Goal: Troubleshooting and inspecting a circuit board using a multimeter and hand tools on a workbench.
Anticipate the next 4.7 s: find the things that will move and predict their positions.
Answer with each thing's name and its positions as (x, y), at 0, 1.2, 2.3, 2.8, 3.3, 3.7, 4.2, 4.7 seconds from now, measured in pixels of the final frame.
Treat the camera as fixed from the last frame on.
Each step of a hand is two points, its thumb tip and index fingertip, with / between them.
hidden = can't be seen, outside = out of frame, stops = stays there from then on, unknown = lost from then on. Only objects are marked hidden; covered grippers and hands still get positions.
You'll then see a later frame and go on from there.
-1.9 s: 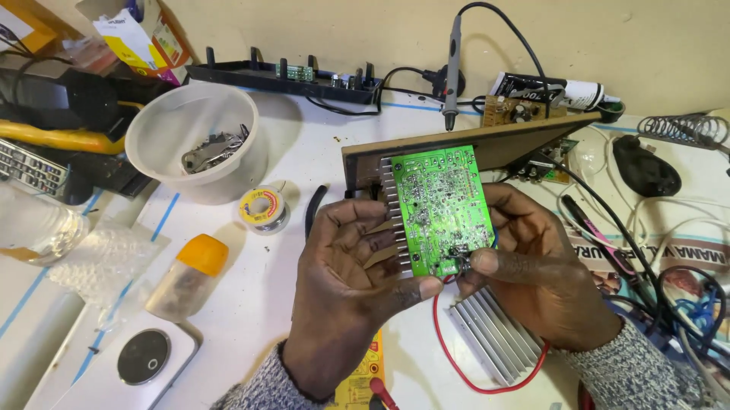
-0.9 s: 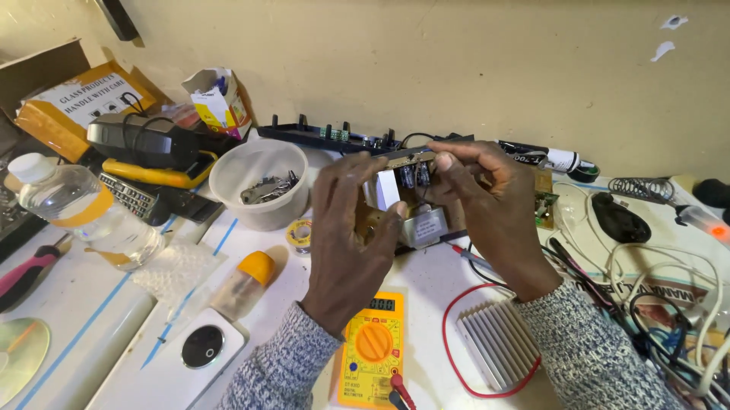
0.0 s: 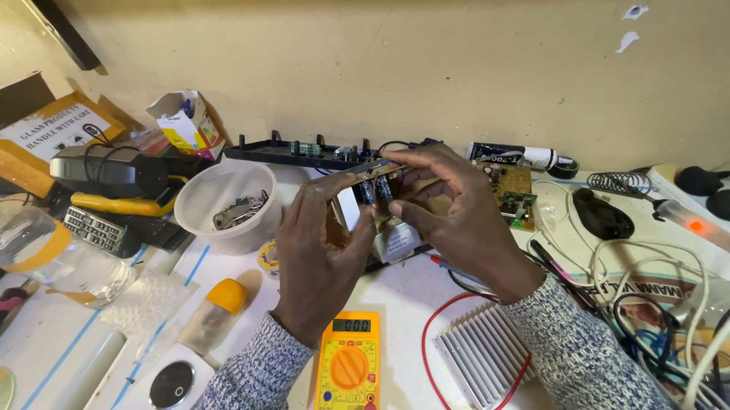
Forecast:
green circuit board mounted on wooden panel: (376, 194) (380, 209) (386, 248) (388, 259) (392, 268) stops
left hand: (365, 208)/(353, 180) (372, 260)/(354, 230) (360, 305)/(354, 308) (346, 302)/(354, 308) (360, 320)/(355, 323) (355, 323)/(376, 307) (354, 320)/(373, 323) (355, 324)/(378, 315)
right hand: (386, 203)/(382, 156) (390, 249)/(402, 216) (420, 274)/(414, 287) (415, 315)/(415, 309) (415, 323)/(424, 333) (432, 336)/(397, 316) (392, 331)/(402, 331) (390, 345)/(408, 342)

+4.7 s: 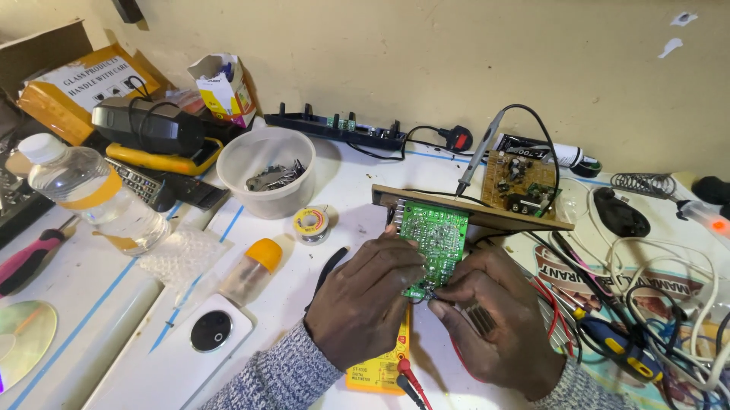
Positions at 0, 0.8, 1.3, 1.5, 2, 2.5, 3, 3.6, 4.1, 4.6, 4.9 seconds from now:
green circuit board mounted on wooden panel: (433, 232) (434, 208) (419, 211) (419, 224) stops
clear plastic bottle with yellow label: (96, 195) (96, 195) (96, 195) (96, 195) (103, 199) (276, 309) (297, 323) (302, 309) (216, 281) (105, 245) (32, 222)
left hand: (402, 280)/(426, 273) (393, 259)/(430, 250) (395, 260)/(406, 264) (175, 166)/(142, 149) (138, 208)/(61, 123) (288, 346)/(279, 266) (309, 363)/(294, 284) (318, 342)/(296, 256) unknown
right hand: (434, 302)/(450, 302) (459, 192)/(507, 209) (454, 203)/(471, 189) (474, 239)/(490, 198) (581, 391)/(562, 366) (588, 382)/(563, 375) (600, 381)/(567, 377) (603, 381)/(569, 369) (625, 355)/(606, 329) (648, 365)/(621, 333) (682, 363)/(667, 311)

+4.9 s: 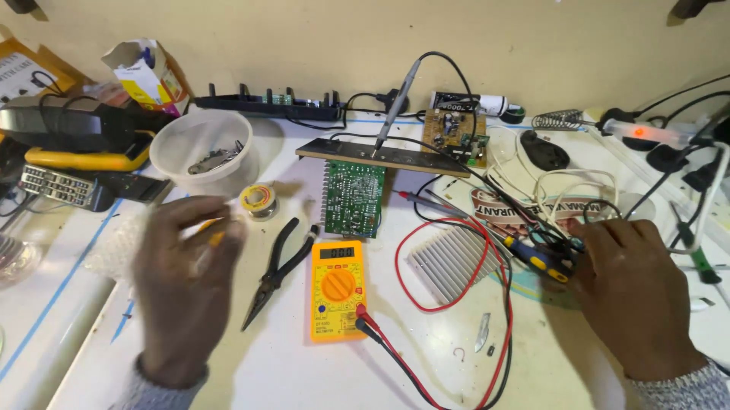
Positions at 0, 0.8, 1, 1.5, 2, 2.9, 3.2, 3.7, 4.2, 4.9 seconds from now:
green circuit board mounted on wooden panel: (358, 186) (365, 174) (362, 174) (357, 174) (363, 176) (369, 174) (370, 176) (368, 173) (367, 176) (372, 179)
black and pink toothbrush: (513, 207) (513, 207) (513, 207) (561, 247) (510, 288) (387, 205) (397, 207) (468, 170) hidden hidden
left hand: (236, 221)/(217, 204) (343, 164)/(339, 182) (339, 168)/(335, 184) (340, 164)/(351, 177) (328, 163)/(343, 175) (330, 167)/(342, 188) (327, 163)/(344, 171) (324, 161)/(324, 169) (348, 169)/(353, 175) (371, 199)/(365, 153)
right hand: (590, 267)/(576, 227) (580, 260)/(585, 238) (574, 262)/(566, 214) (588, 252)/(585, 254) (505, 300)/(522, 336) (404, 204)/(414, 206) (417, 201)/(423, 201) (479, 169)/(491, 175) (404, 144)/(403, 144) (408, 183)/(402, 162)

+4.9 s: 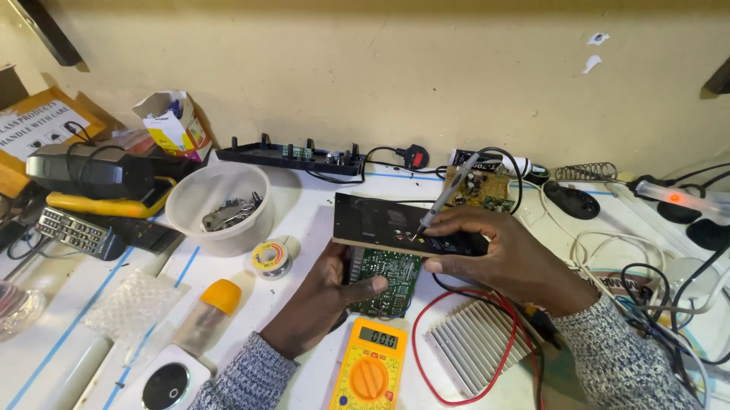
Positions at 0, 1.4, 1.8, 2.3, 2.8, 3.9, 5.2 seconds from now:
green circuit board mounted on wooden panel: (390, 256) (383, 243) (381, 241) (382, 241) (381, 241) (394, 226) (388, 252)
left hand: (388, 280)/(384, 225) (356, 218)/(362, 194) (355, 217)/(359, 190) (356, 216)/(360, 190) (357, 216)/(360, 190) (360, 209)/(353, 214) (360, 229)/(348, 212)
right hand: (429, 265)/(422, 235) (385, 325)/(366, 286) (400, 317)/(368, 284) (395, 319)/(369, 285) (393, 319)/(368, 284) (420, 301)/(415, 280) (413, 318)/(417, 311)

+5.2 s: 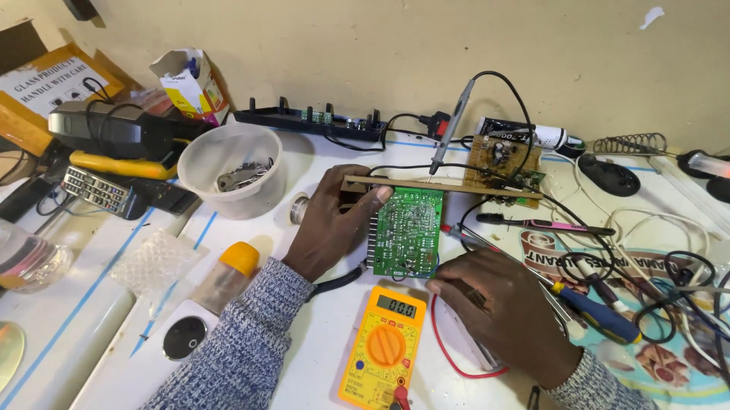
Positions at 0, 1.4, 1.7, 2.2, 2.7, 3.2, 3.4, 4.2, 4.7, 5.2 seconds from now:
left hand: (382, 192)/(368, 176) (391, 201)/(379, 165) stops
right hand: (433, 286)/(437, 280) (444, 279)/(439, 275) (444, 279)/(440, 275) (430, 288)/(435, 276) (397, 337)/(405, 255) (440, 299)/(442, 272) (412, 320)/(426, 310) (403, 325)/(418, 311) (442, 294)/(448, 299) (396, 318)/(401, 300)

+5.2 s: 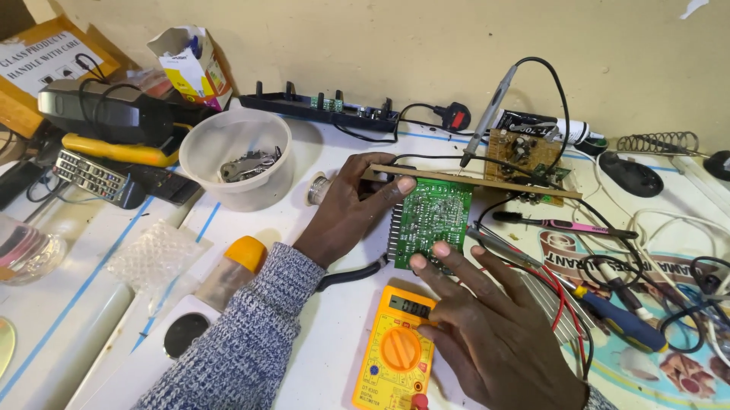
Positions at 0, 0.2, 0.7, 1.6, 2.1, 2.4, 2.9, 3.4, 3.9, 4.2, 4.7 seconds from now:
left hand: (407, 183)/(396, 162) (407, 185)/(397, 162) (408, 185)/(398, 163) (408, 185)/(398, 163) (408, 185)/(397, 163) (409, 185)/(398, 163) (412, 187)/(398, 165) (412, 188)/(399, 162) (408, 187)/(398, 157) (391, 189)/(367, 159) (408, 202)/(411, 207)
right hand: (418, 323)/(425, 306) (416, 324)/(414, 277) (417, 322)/(417, 287) (423, 319)/(409, 282) (491, 277)/(504, 267) (474, 282)/(475, 274) (467, 285)/(463, 276) (454, 284)/(456, 285) (457, 282)/(459, 284) (459, 282)/(463, 287) (462, 280)/(465, 287)

